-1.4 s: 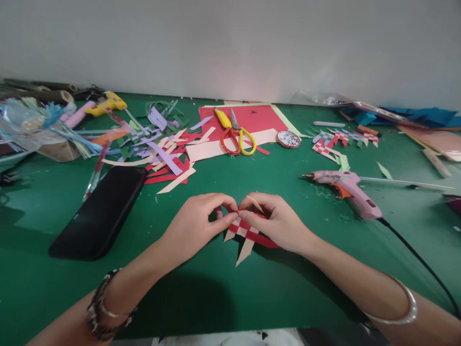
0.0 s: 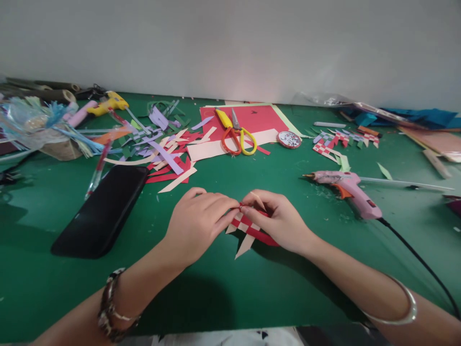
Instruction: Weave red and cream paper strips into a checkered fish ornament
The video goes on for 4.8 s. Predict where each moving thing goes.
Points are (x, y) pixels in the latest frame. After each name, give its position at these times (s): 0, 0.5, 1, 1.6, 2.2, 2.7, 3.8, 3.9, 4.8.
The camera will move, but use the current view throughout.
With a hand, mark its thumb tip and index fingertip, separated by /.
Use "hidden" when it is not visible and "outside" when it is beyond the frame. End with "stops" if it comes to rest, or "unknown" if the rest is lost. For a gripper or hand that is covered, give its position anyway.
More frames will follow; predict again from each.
red and cream woven paper fish: (246, 223) (248, 230) (247, 231) (246, 232) (247, 229) (244, 222) (238, 191) (243, 191) (242, 205)
left hand: (235, 207)/(234, 212) (231, 216)/(231, 223) (230, 216)/(229, 223) (229, 216)/(227, 222) (209, 187)/(210, 196) (237, 207)/(235, 209) (235, 195)/(234, 187) (238, 200)/(241, 194) (241, 206)/(237, 217)
right hand: (243, 208)/(244, 217) (241, 217)/(241, 224) (238, 216)/(243, 225) (238, 215)/(256, 226) (240, 213)/(246, 224) (241, 207)/(240, 217) (257, 200)/(252, 197) (253, 204)/(249, 204) (243, 214)/(238, 214)

